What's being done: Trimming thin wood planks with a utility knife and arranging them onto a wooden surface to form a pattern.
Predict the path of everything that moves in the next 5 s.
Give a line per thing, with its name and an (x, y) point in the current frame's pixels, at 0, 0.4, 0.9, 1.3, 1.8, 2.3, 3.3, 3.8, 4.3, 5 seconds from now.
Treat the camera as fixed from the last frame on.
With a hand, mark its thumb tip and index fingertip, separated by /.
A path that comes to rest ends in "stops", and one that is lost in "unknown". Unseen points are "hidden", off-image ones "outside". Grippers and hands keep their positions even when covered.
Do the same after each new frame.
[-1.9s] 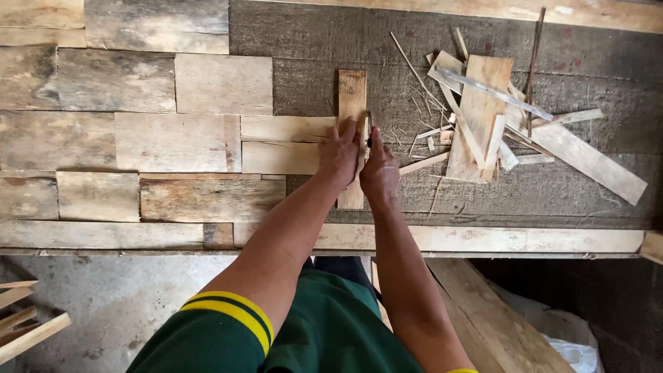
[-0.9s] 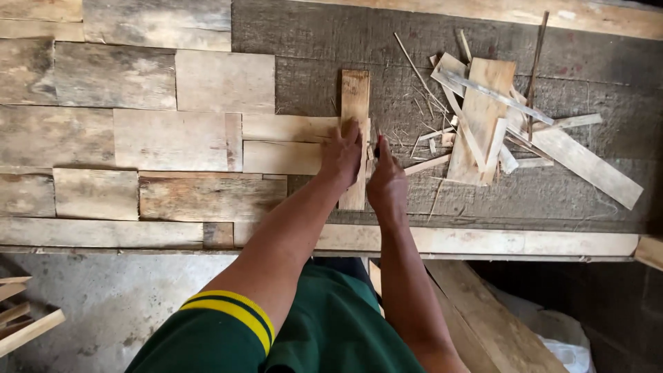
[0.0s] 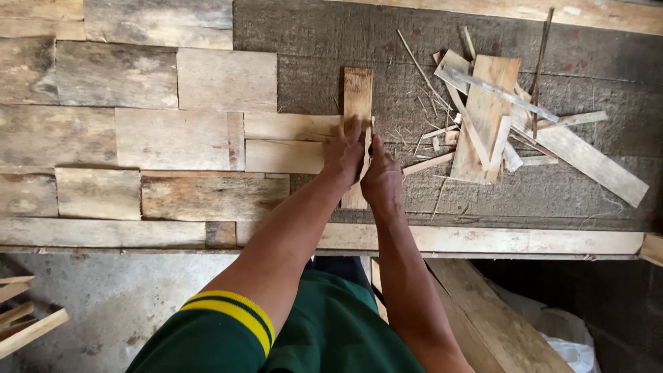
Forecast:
narrow wooden guide slat: (356, 138) (357, 139) (356, 136) (356, 136) (355, 136) (356, 133) (354, 134) (352, 130) stops
red utility knife: (372, 147) (374, 177) (384, 163) (375, 164) (385, 143) (383, 147) (462, 163) (468, 169) stops
left hand: (353, 167)/(361, 127) (346, 165)/(360, 131) (347, 157)/(361, 126) (346, 155)/(363, 126) (344, 158)/(364, 119) (349, 152)/(363, 125) (342, 152)/(363, 123) (351, 168)/(359, 123) (340, 154)/(356, 121) (346, 157)/(356, 121)
right hand: (375, 156)/(377, 135) (381, 190)/(376, 167) (388, 177)/(390, 150) (381, 178)/(382, 155) (384, 159)/(397, 137) (386, 162)/(391, 139) (452, 190)/(465, 160) (375, 174)/(373, 146) (404, 143)/(413, 130) (375, 138)/(383, 107)

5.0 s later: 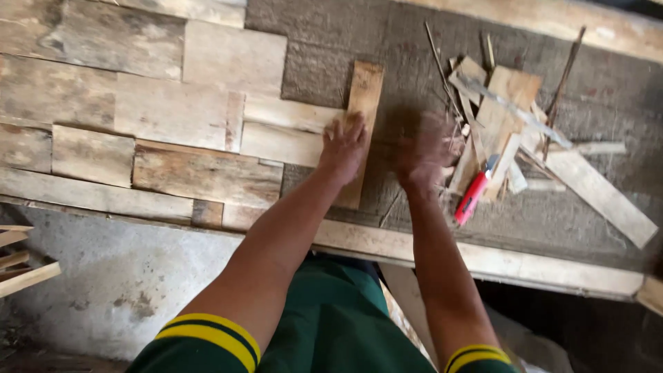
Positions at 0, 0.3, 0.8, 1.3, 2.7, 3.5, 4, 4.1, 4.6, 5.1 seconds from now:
narrow wooden guide slat: (358, 135) (355, 137) (358, 140) (355, 140) (427, 141) (420, 144) stops
left hand: (349, 165)/(365, 130) (346, 161)/(365, 130) (346, 157)/(365, 131) (344, 156)/(366, 130) (294, 157)/(285, 127) (221, 199)/(199, 173) (224, 225)/(211, 200) (234, 223)/(225, 194) (222, 328)/(213, 328) outside
right hand: (382, 151)/(395, 120) (413, 153)/(438, 130) (379, 165)/(392, 131) (402, 188)/(427, 162) (385, 202)/(427, 190) (375, 205)/(395, 191) (368, 223)/(384, 208) (347, 216)/(352, 194) (332, 227)/(339, 214) (443, 222)/(483, 221)

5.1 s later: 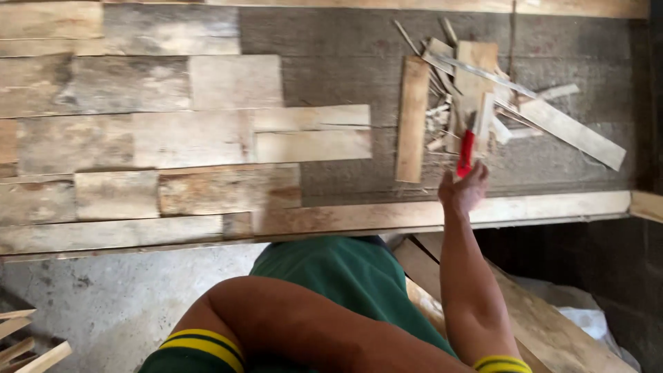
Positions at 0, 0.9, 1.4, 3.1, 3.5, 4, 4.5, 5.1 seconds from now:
narrow wooden guide slat: (412, 119) (403, 119) (416, 116) (457, 125) stops
red utility knife: (466, 150) (477, 137) (509, 144) (617, 177) (458, 162) (396, 144) (407, 101) (408, 96)
wide thin plank with one dark-stained side: (474, 98) (474, 98) (477, 102) (539, 128) (359, 141) (288, 122) (296, 117) (308, 113)
left hand: (442, 287)/(439, 270) (422, 173)/(402, 143) (428, 167)/(421, 136) (460, 129)/(438, 113) (286, 143)/(280, 127) (207, 139)/(200, 123) (215, 129)/(205, 115) (232, 125)/(219, 112)
right hand: (448, 173)/(482, 162) (460, 148)/(490, 148) (494, 153)/(501, 151) (611, 148)/(615, 149) (432, 148)/(438, 146) (361, 144)/(366, 131) (378, 108)/(376, 109) (384, 104)/(382, 103)

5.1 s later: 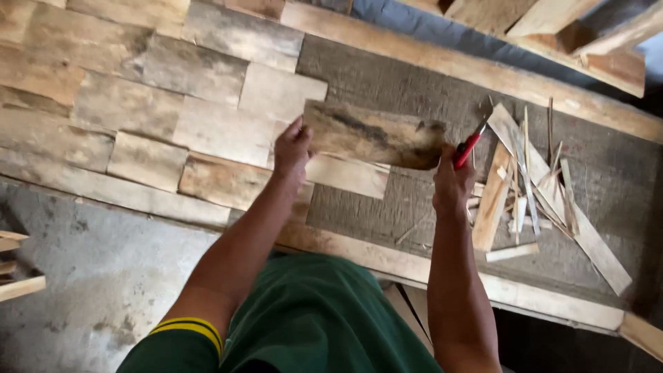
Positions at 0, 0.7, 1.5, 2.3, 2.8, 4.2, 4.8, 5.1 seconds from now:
red utility knife: (468, 147) (476, 132) (476, 123) (444, 118) (440, 103) (421, 99) stops
wide thin plank with one dark-stained side: (374, 136) (390, 113) (377, 108) (363, 96) (371, 80) (357, 73) stops
left hand: (311, 125)/(303, 111) (322, 102)/(330, 101) (304, 88)/(307, 82) (303, 84)/(301, 73) (286, 69)/(289, 58) (293, 89)/(302, 66) (294, 86)/(302, 66) (291, 91)/(301, 71)
right hand: (446, 147)/(444, 146) (448, 136)/(455, 128) (448, 117)/(448, 119) (418, 120)/(422, 114) (415, 100)/(421, 98) (404, 108)/(408, 103) stops

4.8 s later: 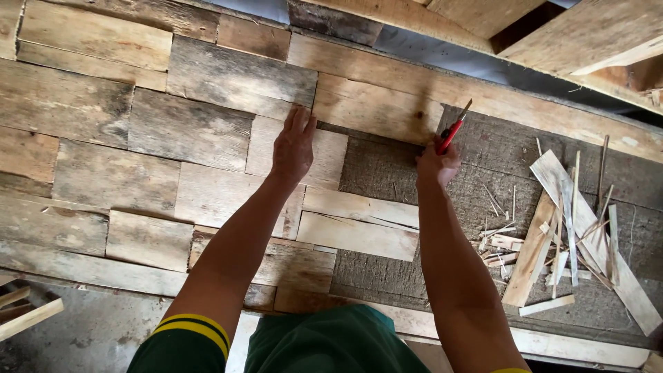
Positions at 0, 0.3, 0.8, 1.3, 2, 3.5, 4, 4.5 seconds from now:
narrow wooden guide slat: (532, 249) (532, 249) (532, 249) (532, 249) (532, 249) (480, 238) (421, 178) (428, 161)
red utility knife: (451, 135) (448, 133) (447, 135) (447, 136) (509, 234) (485, 286) (433, 243) (440, 221)
wide thin plank with one dark-stained side: (377, 109) (374, 108) (373, 110) (374, 113) (380, 114) (380, 114) (380, 114) (387, 123)
left hand: (303, 139)/(312, 115) (300, 142)/(309, 118) (300, 145)/(309, 121) (301, 143)/(310, 120) (302, 136)/(306, 111) (442, 263)/(446, 253) (404, 198)/(401, 179) (394, 150)/(410, 133)
right hand: (430, 142)/(434, 137) (428, 141)/(431, 138) (428, 142)/(430, 138) (427, 144)/(430, 141) (494, 233)/(502, 230) (457, 294)/(467, 277) (421, 249)/(426, 243) (422, 224)/(422, 221)

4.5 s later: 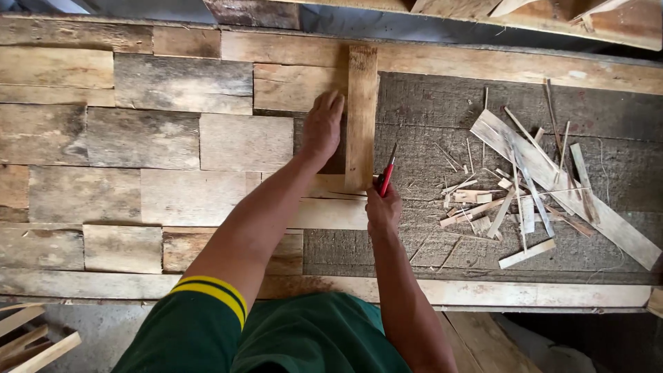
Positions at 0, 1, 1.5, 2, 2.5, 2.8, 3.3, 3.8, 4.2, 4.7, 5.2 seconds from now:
narrow wooden guide slat: (360, 118) (357, 111) (357, 111) (355, 110) (353, 112) (354, 112) (350, 115) (350, 114) (349, 111) stops
red utility knife: (386, 177) (374, 167) (372, 166) (369, 166) (372, 166) (377, 165) (375, 137) (370, 110) (367, 106) (369, 117) (370, 137)
left hand: (329, 114)/(340, 94) (353, 126)/(351, 93) (352, 127)/(350, 94) (352, 131)/(349, 94) (351, 132)/(349, 96) (346, 136)/(348, 96) (337, 125)/(358, 100) (340, 123)/(360, 99) (357, 118)/(351, 80) (343, 129)/(362, 86) (339, 117)/(362, 91)
right hand: (368, 183)/(370, 180) (369, 172)/(369, 177) (369, 176)/(370, 174) (366, 174)/(370, 173) (368, 174)/(371, 171) (372, 172)/(376, 170) (378, 147)/(385, 127) (366, 113)/(378, 98) (365, 111)/(373, 92) (374, 123)/(373, 103) (375, 153)/(373, 127)

